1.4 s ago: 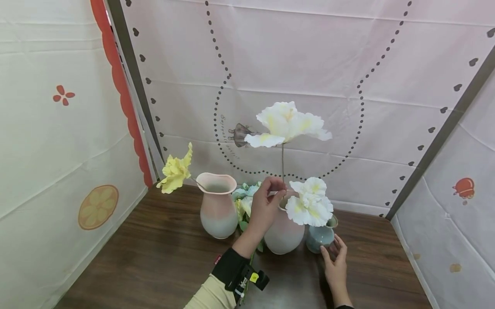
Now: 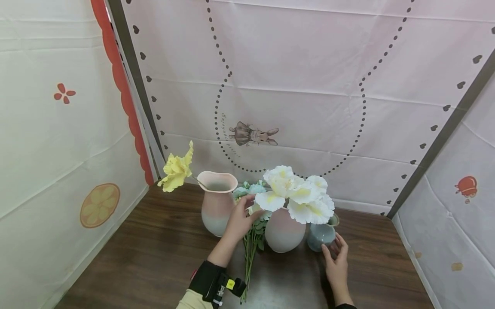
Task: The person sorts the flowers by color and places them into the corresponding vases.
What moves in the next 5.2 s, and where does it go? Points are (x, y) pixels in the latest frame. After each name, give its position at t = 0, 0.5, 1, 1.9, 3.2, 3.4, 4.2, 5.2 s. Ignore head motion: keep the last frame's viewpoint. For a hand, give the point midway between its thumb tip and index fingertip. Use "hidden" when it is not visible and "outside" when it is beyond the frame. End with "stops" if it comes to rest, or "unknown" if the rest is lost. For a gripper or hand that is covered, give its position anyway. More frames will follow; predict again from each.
white iris with yellow center: (254, 209) (254, 209) (254, 209) (254, 209) (251, 207) (252, 207) (251, 206) (248, 197)
left hand: (250, 201) (248, 208) (245, 218) (243, 228) (243, 235) (242, 235) (241, 234) (237, 226)

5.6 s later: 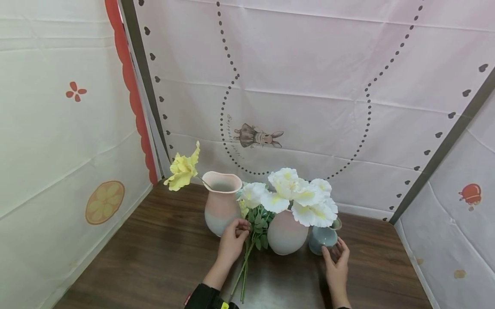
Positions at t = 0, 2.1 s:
white iris with yellow center: (253, 197) (245, 214)

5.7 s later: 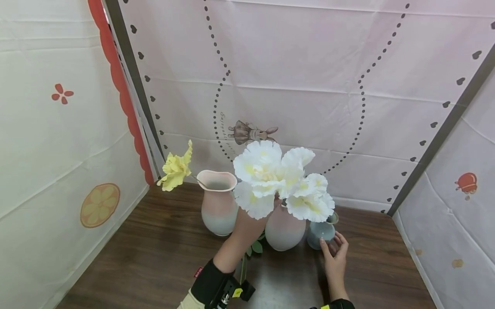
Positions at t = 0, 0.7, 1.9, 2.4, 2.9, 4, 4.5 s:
white iris with yellow center: (268, 178) (265, 169) hidden hidden (289, 190) (290, 198) (290, 198)
left hand: (267, 195) (272, 184) unknown

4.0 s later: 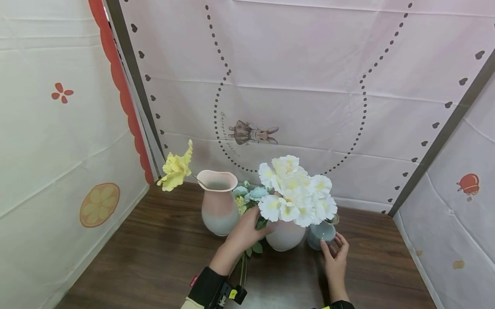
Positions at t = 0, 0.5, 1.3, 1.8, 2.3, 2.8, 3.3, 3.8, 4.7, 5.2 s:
light blue rose spray with leaves: (255, 202) (255, 202) (255, 202) (255, 202) (255, 202) (255, 202) (251, 218) stops
left hand: (260, 214) (248, 224) (241, 235) (239, 240) (239, 242) stops

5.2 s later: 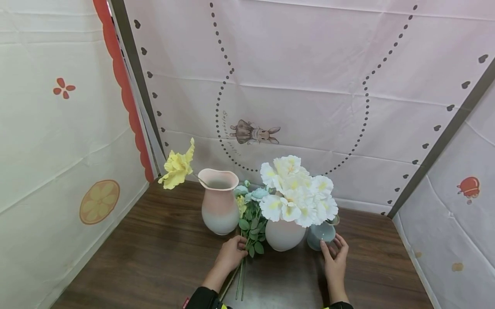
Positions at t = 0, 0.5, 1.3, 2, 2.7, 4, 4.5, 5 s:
light blue rose spray with leaves: (254, 218) (255, 218) (255, 214) (252, 195) (248, 181) (246, 162) (249, 156) (256, 158)
left hand: (238, 244) (239, 243) (236, 238) (231, 225) (226, 216) (229, 207) (236, 205) (252, 210)

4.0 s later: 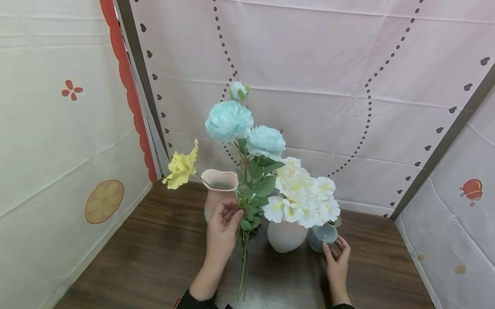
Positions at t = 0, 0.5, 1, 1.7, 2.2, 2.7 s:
light blue rose spray with leaves: (249, 163) (251, 157) (259, 159) (288, 167) (312, 176) (326, 179)
left hand: (232, 208) (239, 205) (255, 210) (278, 215) (295, 220) (306, 225)

